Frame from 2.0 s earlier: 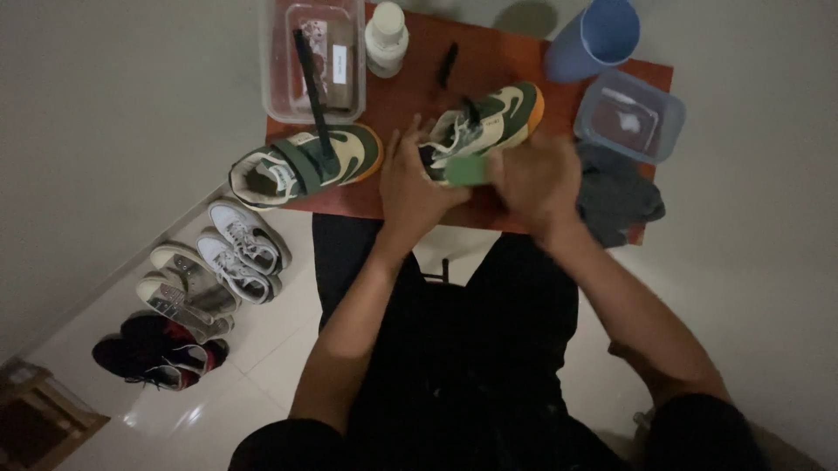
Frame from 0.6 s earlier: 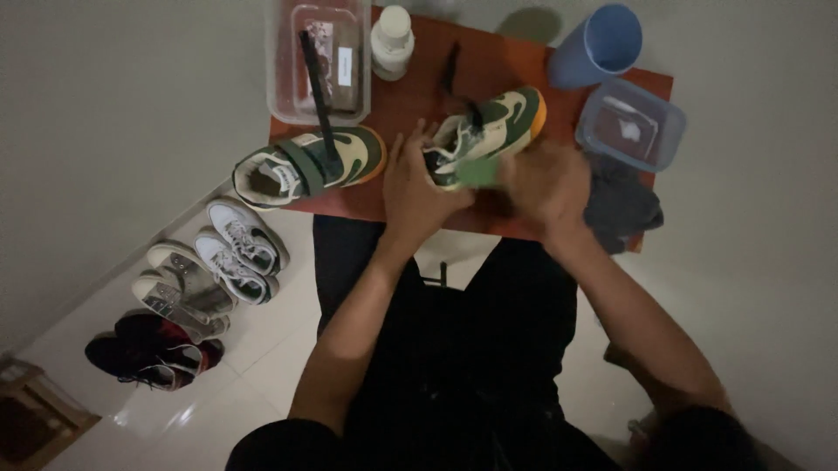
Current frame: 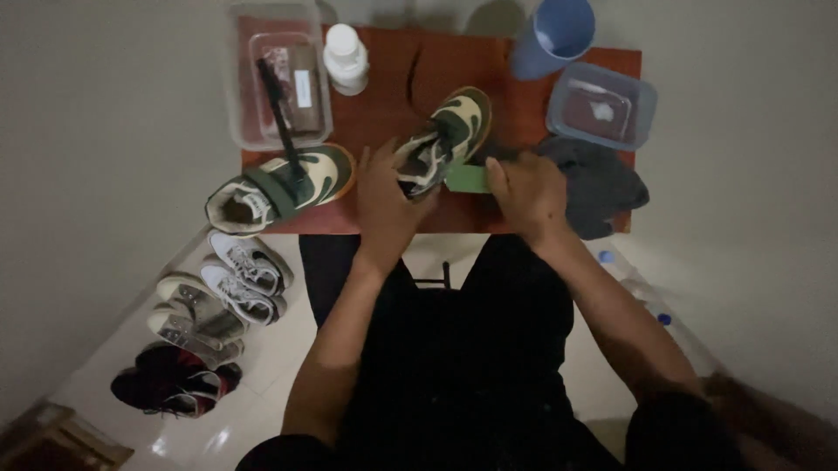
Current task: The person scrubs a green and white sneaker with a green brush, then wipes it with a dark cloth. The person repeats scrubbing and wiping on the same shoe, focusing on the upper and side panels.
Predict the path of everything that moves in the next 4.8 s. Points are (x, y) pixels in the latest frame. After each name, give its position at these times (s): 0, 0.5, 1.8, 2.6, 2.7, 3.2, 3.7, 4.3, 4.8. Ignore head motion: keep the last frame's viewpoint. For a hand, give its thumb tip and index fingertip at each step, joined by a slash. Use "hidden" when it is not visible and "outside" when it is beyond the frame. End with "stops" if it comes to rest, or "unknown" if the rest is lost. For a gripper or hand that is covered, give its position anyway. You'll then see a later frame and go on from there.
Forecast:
green and white sneaker: (444, 140) (474, 135) (462, 136) (445, 141) (444, 142) (448, 139) (441, 141) stops
green scrub brush: (482, 179) (561, 155) (617, 128) (504, 148) (510, 145) (500, 148) (490, 158) (485, 141) (473, 151)
left hand: (451, 176)/(403, 134) (505, 170)/(484, 144) (458, 124)/(416, 78) (473, 194)/(484, 179) (467, 181)/(476, 170) (444, 172)/(423, 120) (429, 171)/(418, 110) (420, 154)/(402, 117) (408, 146)/(410, 120)
right hand: (486, 163)/(510, 199) (573, 149)/(571, 160) (627, 121)/(610, 126) (516, 127)/(501, 155) (522, 124)/(504, 152) (511, 128)/(515, 165) (495, 141)/(507, 165) (487, 124)/(504, 137) (479, 123)/(496, 127)

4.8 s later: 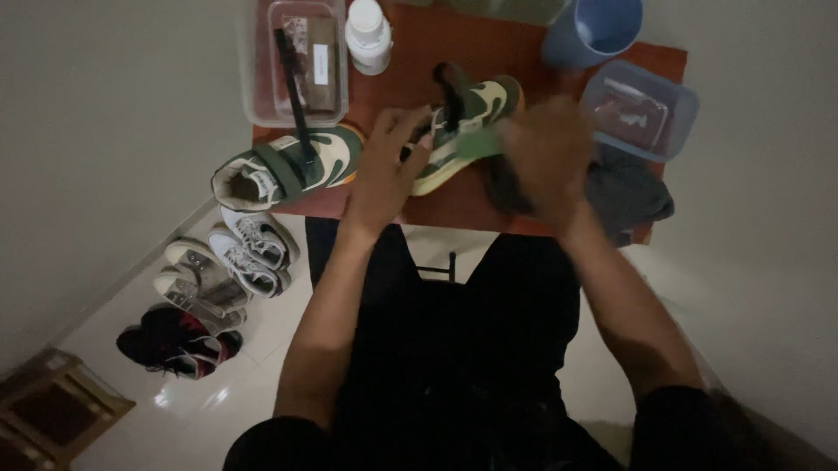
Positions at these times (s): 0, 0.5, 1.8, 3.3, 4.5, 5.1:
green and white sneaker: (461, 131) (461, 132) (461, 125) (469, 136) (479, 140) (477, 140)
green scrub brush: (495, 143) (486, 150) (508, 125) (471, 155) (530, 136) (486, 169)
left hand: (426, 133)/(431, 105) (419, 130)/(424, 103) (416, 131)/(430, 110) (454, 192)/(440, 140) (449, 187)/(455, 141) (452, 190)/(454, 147)
right hand: (504, 113)/(522, 119) (492, 129)/(512, 129) (515, 102)/(536, 138) (496, 125)/(515, 148) (537, 115)/(556, 141) (499, 145)/(515, 179)

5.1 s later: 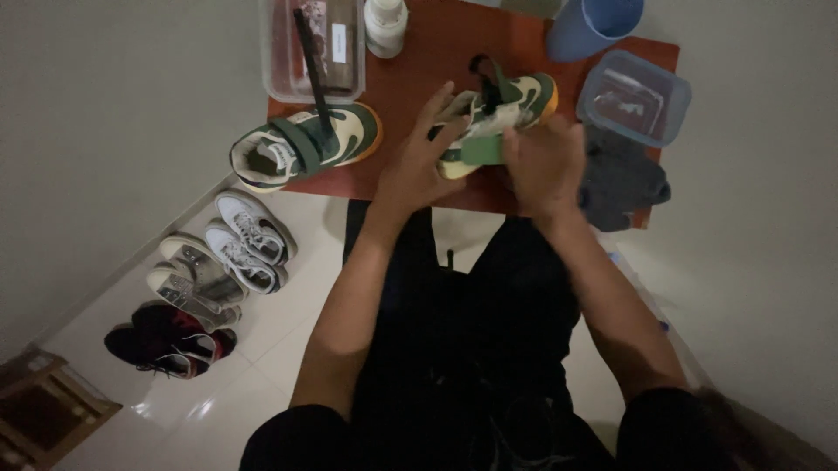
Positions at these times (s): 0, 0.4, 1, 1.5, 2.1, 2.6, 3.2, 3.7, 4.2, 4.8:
green scrub brush: (499, 150) (514, 141) (506, 152) (511, 146) (519, 140) (493, 152) (527, 137) (496, 151) (498, 152) (523, 128)
right hand: (513, 125)/(526, 161) (522, 127)/(542, 152) (520, 139)/(539, 158) (516, 128)/(540, 153) (534, 120)/(538, 153) (508, 128)/(519, 155) (538, 117)/(546, 151) (517, 130)/(522, 151) (518, 134)/(518, 145) (525, 108)/(553, 126)

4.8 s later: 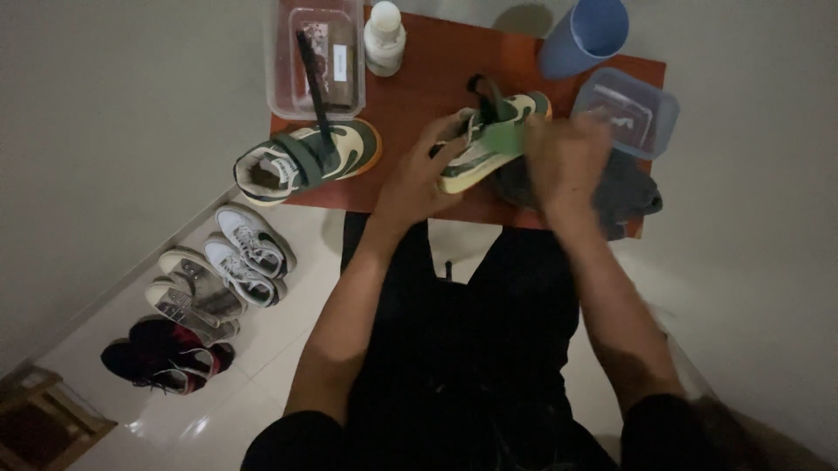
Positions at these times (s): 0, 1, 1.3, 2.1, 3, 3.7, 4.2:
green scrub brush: (519, 137) (495, 163) (490, 160) (537, 152) (544, 145) (533, 157) (516, 156)
left hand: (472, 185)/(471, 136) (458, 181)/(459, 144) (459, 182)/(459, 145) (502, 115)/(507, 78) (486, 92)/(475, 101) (496, 165)/(478, 101) (490, 140)/(481, 93)
right hand: (520, 118)/(548, 135) (520, 148)/(539, 165) (530, 134)/(544, 148) (550, 132)/(564, 168) (558, 137)/(564, 163) (541, 136)/(557, 166) (521, 139)/(542, 159)

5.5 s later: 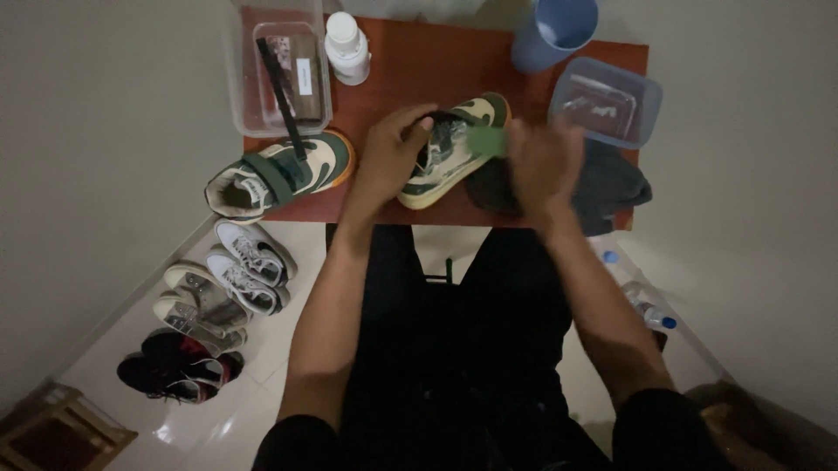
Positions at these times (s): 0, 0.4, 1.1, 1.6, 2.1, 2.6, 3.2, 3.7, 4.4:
green and white sneaker: (452, 148) (449, 147) (434, 143) (434, 143) (434, 143) (434, 143) (434, 155) (446, 136) (426, 149)
green scrub brush: (504, 141) (468, 183) (627, 113) (625, 120) (611, 115) stops
dark gray cloth: (589, 183) (589, 183) (589, 183) (589, 183) (587, 177) (525, 198) (517, 201) (523, 201) (492, 225)
left hand: (429, 116)/(436, 105) (420, 118)/(427, 102) (542, 124)/(541, 112) (610, 139)/(612, 130) (549, 189)/(544, 183) (495, 205)/(485, 190) (407, 164)/(403, 172) (496, 203)/(498, 165) (464, 207)/(443, 198)
right hand: (504, 128)/(518, 156) (481, 156)/(495, 164) (647, 102)/(645, 125) (641, 109)/(644, 111) (596, 186)/(597, 177) (528, 160)/(531, 158) (550, 174)/(553, 170) (540, 186)/(547, 189) (525, 186)/(530, 182)

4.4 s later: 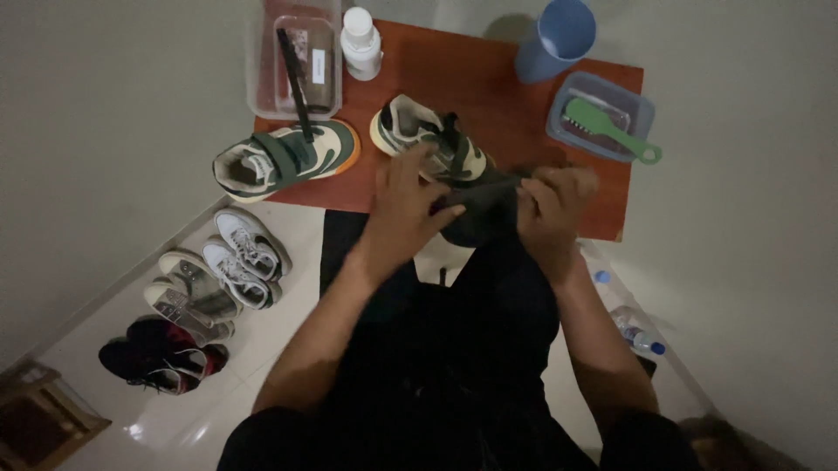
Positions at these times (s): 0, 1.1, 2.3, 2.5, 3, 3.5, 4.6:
green and white sneaker: (429, 141) (445, 110) (443, 96) stops
dark gray cloth: (487, 207) (493, 192) (464, 157) (461, 155) (460, 166) (459, 160) (470, 167)
left hand: (461, 194)/(442, 184) (456, 131)/(454, 78) (423, 110)/(422, 80) (420, 107)/(422, 78) (416, 137)/(420, 85) (428, 137)/(421, 83) (428, 164)/(421, 149)
right hand: (521, 180)/(527, 176) (526, 149)/(527, 151) (401, 173)/(439, 114) (408, 171)/(447, 117) (398, 191)/(427, 136) (414, 170)/(457, 115) (448, 175)/(448, 166)

